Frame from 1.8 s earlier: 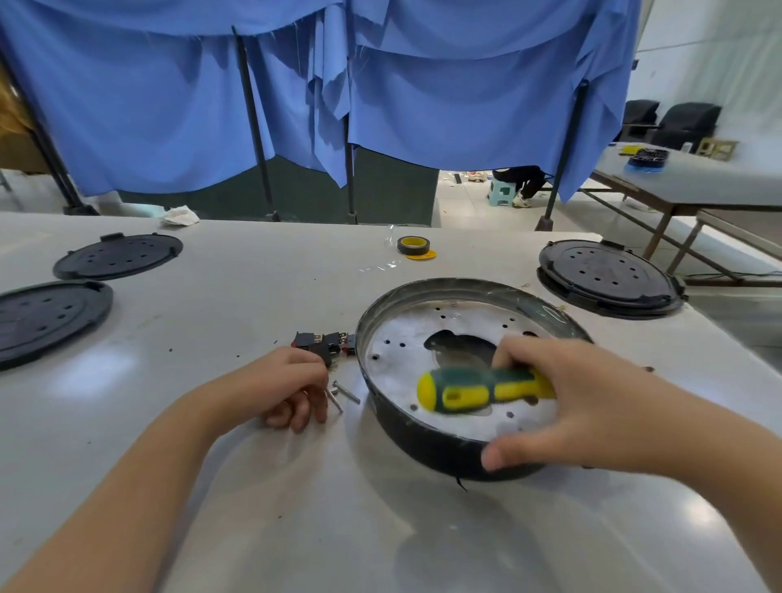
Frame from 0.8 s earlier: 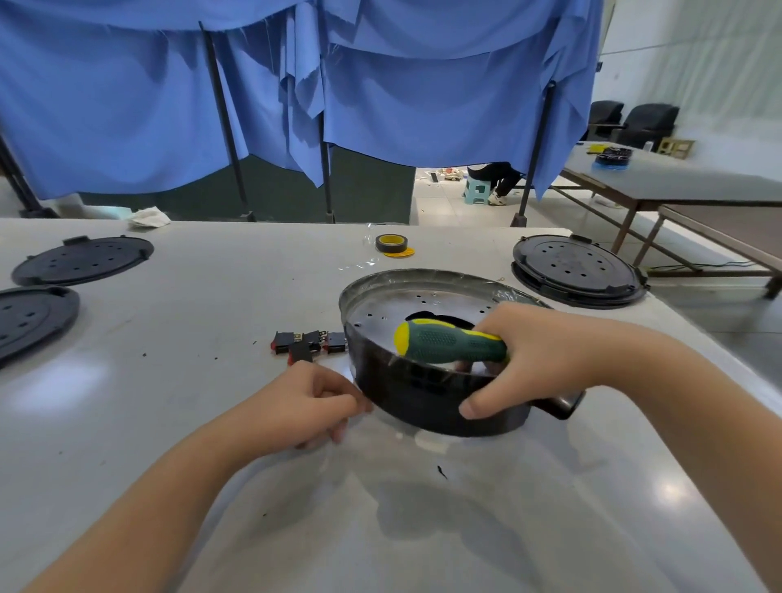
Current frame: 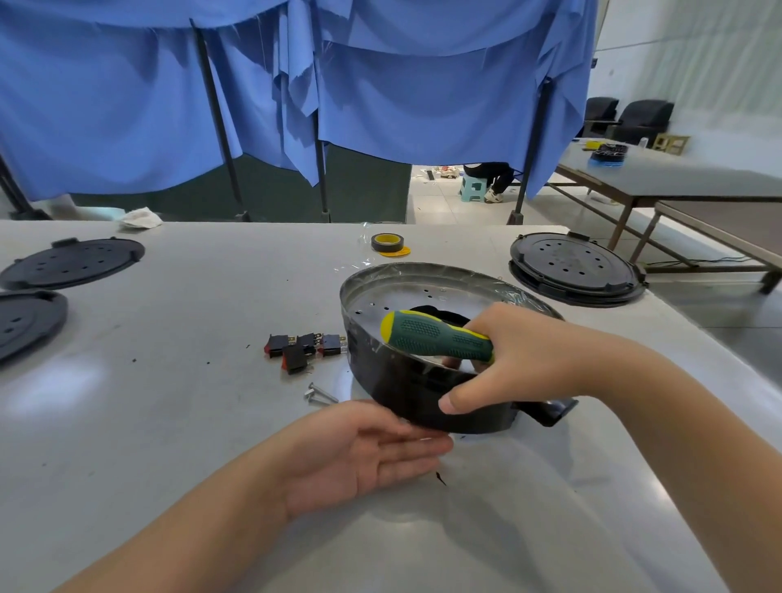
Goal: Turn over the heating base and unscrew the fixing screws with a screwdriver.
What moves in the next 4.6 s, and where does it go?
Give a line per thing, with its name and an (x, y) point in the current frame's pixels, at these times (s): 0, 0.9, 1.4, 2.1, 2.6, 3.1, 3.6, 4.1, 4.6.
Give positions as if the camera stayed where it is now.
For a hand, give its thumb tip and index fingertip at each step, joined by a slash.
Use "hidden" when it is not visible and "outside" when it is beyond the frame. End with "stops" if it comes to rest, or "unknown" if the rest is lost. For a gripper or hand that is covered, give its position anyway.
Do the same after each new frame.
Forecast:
round black heating base with metal plate: (442, 348) (429, 343) (429, 341) (434, 345) (435, 350) (443, 352) (470, 361) (465, 375) (465, 372)
green and yellow screwdriver: (458, 339) (462, 319) (464, 319) (466, 327) (462, 339) (463, 354) (436, 382) (528, 331) (535, 389)
left hand: (412, 441)/(448, 431) (441, 433)/(467, 430) (449, 440)/(475, 421) (381, 437)/(413, 429) (324, 386)/(326, 388) (339, 358)/(348, 350) (379, 359)/(391, 368) (346, 357)/(357, 363) (381, 331)/(353, 301)
right hand: (442, 404)/(486, 372) (438, 387)/(460, 360) (444, 388)/(467, 361) (448, 397)/(497, 365) (444, 406)/(459, 377) (451, 422)/(491, 384) (402, 442)/(461, 408) (503, 382)/(492, 356) (532, 440)/(533, 424)

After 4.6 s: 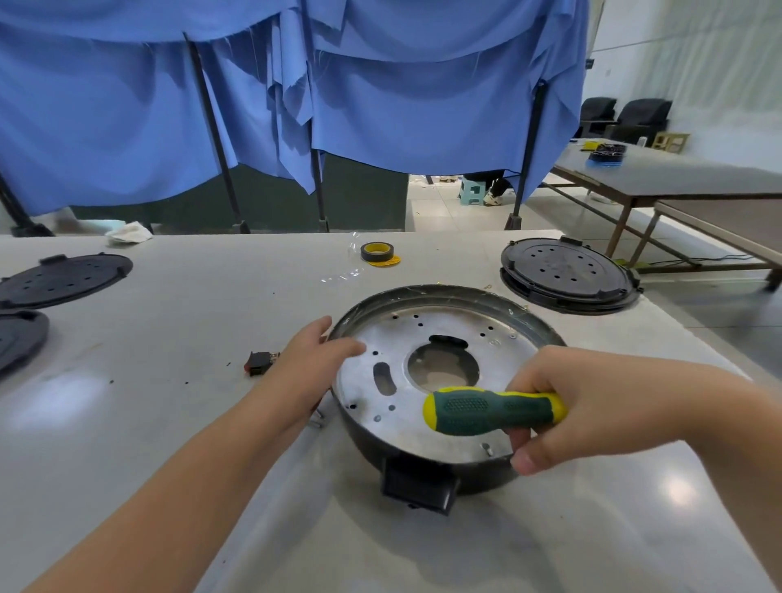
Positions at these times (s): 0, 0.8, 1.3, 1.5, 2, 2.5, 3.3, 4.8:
round black heating base with metal plate: (447, 389) (470, 399) (471, 399) (474, 399) (475, 399) (470, 391) (470, 390) (450, 392)
green and yellow screwdriver: (513, 411) (473, 314) (447, 282) (445, 290) (452, 296) (472, 295) (468, 296) (442, 300)
left hand: (360, 347)/(334, 316) (358, 364)/(390, 298) (430, 441)/(414, 408) (426, 450)/(410, 418) (426, 450)/(416, 416) (416, 442)/(410, 409) (418, 440)/(417, 410) (453, 404)/(450, 405)
right hand: (509, 467)/(512, 447) (455, 297)/(442, 330) (441, 279)/(421, 256) (439, 291)/(421, 245) (435, 311)/(431, 248) (441, 324)/(461, 257) (459, 332)/(427, 281) (441, 331)/(425, 289)

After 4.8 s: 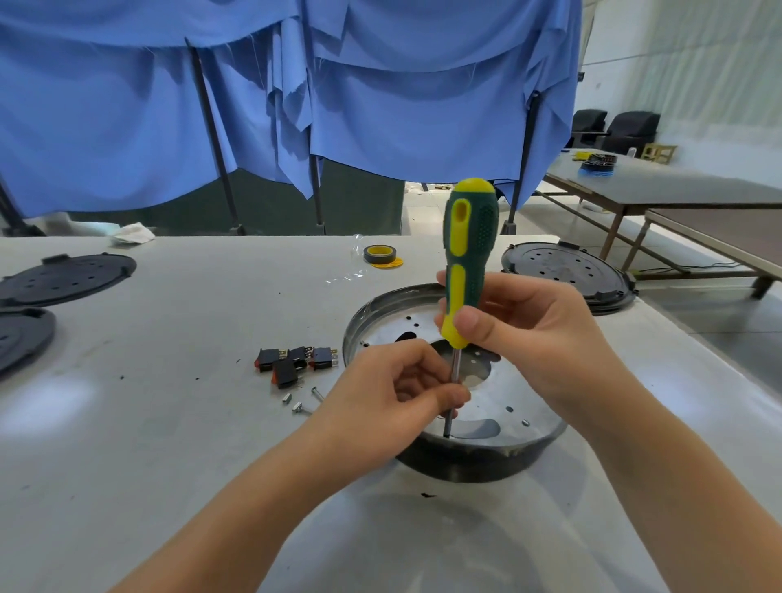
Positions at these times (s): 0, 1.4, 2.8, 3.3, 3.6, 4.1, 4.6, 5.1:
green and yellow screwdriver: (462, 291) (469, 290) (479, 291) (480, 293) (485, 294) (470, 289) stops
left hand: (467, 394)/(466, 393) (462, 394)/(480, 384) (484, 401)/(469, 387) (458, 393)/(477, 391) (463, 394)/(474, 387) (455, 404)/(468, 391) (463, 402)/(459, 402) (473, 397)/(473, 388)
right hand: (461, 320)/(444, 281) (458, 322)/(434, 294) (432, 363)/(451, 315) (445, 356)/(451, 280) (441, 371)/(443, 299) (450, 360)/(440, 271) (463, 334)/(452, 296) (473, 322)/(452, 287)

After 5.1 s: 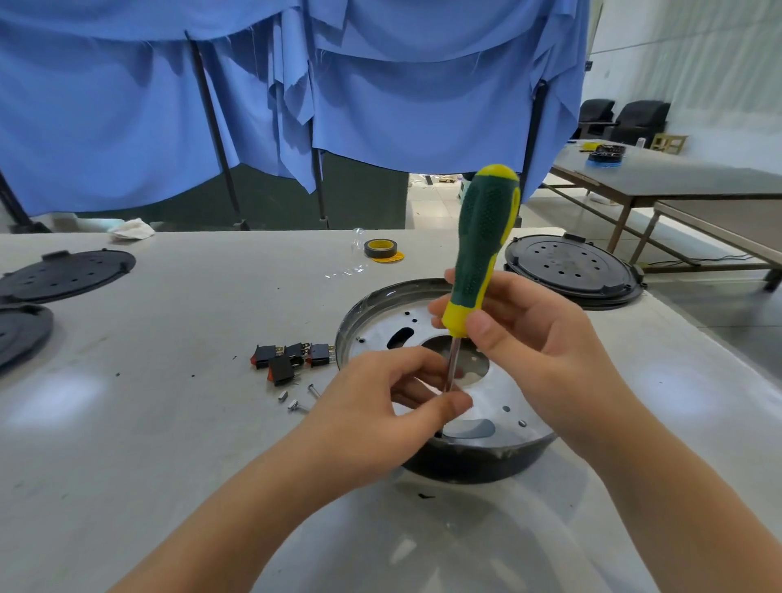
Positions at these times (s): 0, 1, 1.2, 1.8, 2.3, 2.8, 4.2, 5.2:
green and yellow screwdriver: (469, 284) (450, 280) (461, 282) (465, 282) (466, 281) (478, 282) (478, 283) (514, 268)
left hand: (471, 396)/(471, 386) (469, 409)/(453, 400) (477, 402)/(445, 394) (472, 400)/(456, 394) (471, 403)/(460, 397) (461, 397)/(479, 381) (477, 407)/(462, 396) (470, 423)/(444, 429)
right hand: (470, 318)/(448, 281) (432, 333)/(431, 300) (457, 329)/(444, 291) (450, 337)/(439, 285) (456, 335)/(449, 289) (455, 333)/(448, 278) (452, 317)/(439, 289) (499, 285)/(487, 261)

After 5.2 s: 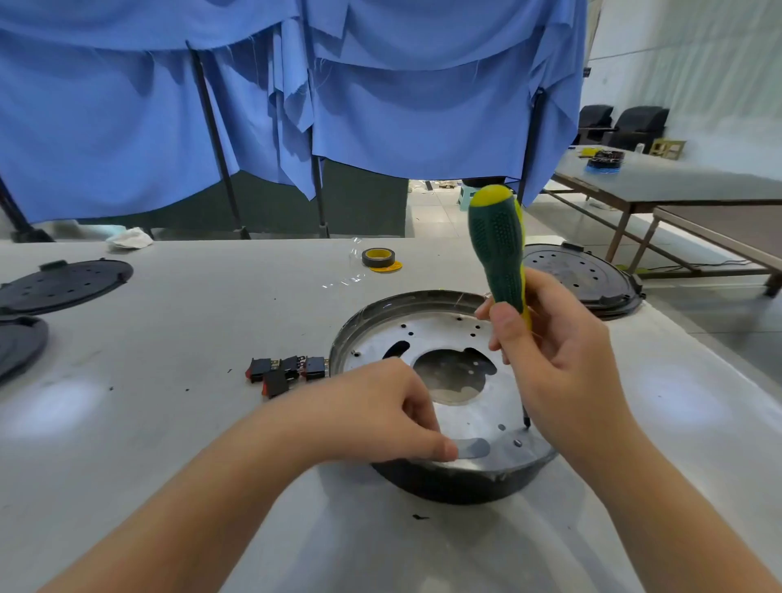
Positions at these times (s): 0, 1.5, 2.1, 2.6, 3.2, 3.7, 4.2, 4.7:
round black heating base with metal plate: (455, 396) (455, 396) (455, 396) (455, 396) (458, 391) (462, 386) (462, 367) (464, 366)
green and yellow screwdriver: (508, 287) (506, 290) (466, 317) (446, 373) (454, 449) (457, 443) (464, 393) (465, 389)
long silver screw: hidden (429, 397) (304, 402) (309, 410) hidden hidden (341, 407) (341, 407)
left hand: (465, 443)/(438, 449) (406, 376)/(425, 378) (283, 387)/(296, 396) (292, 389)/(304, 396) (326, 368)/(329, 392) (327, 363)/(343, 384) (283, 352)/(289, 379) (423, 479)/(402, 473)
right hand: (493, 304)/(480, 280) (493, 307)/(480, 275) (461, 336)/(444, 314) (412, 419)/(441, 394) (436, 533)/(453, 448) (438, 472)/(471, 451) (429, 418)/(482, 416) (431, 414)/(481, 413)

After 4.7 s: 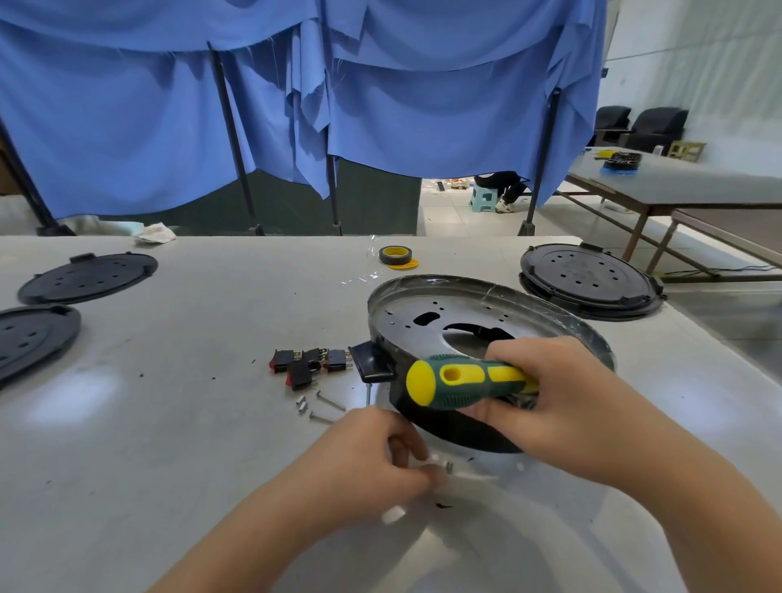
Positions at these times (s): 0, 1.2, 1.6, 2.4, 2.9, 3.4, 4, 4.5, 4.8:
round black heating base with metal plate: (486, 359) (487, 361) (488, 362) (483, 372) (493, 386) (483, 385) (468, 379) (466, 379) (460, 380)
green and yellow screwdriver: (491, 380) (489, 384) (489, 385) (476, 434) (436, 461) (454, 463) (449, 445) (465, 384) (537, 272)
left hand: (445, 469)/(424, 463) (392, 398)/(384, 403) (350, 391)/(343, 395) (346, 380)/(353, 374) (373, 358)/(353, 403) (360, 367)/(371, 362) (378, 368)/(374, 339) (397, 389)/(375, 333) (367, 378)/(367, 334)
right hand: (458, 403)/(507, 404) (458, 408)/(507, 408) (458, 410)/(503, 409) (462, 449)/(501, 433) (431, 465)/(463, 452) (436, 479)/(481, 463) (440, 455)/(478, 446) (430, 420)/(455, 400) (528, 296)/(516, 279)

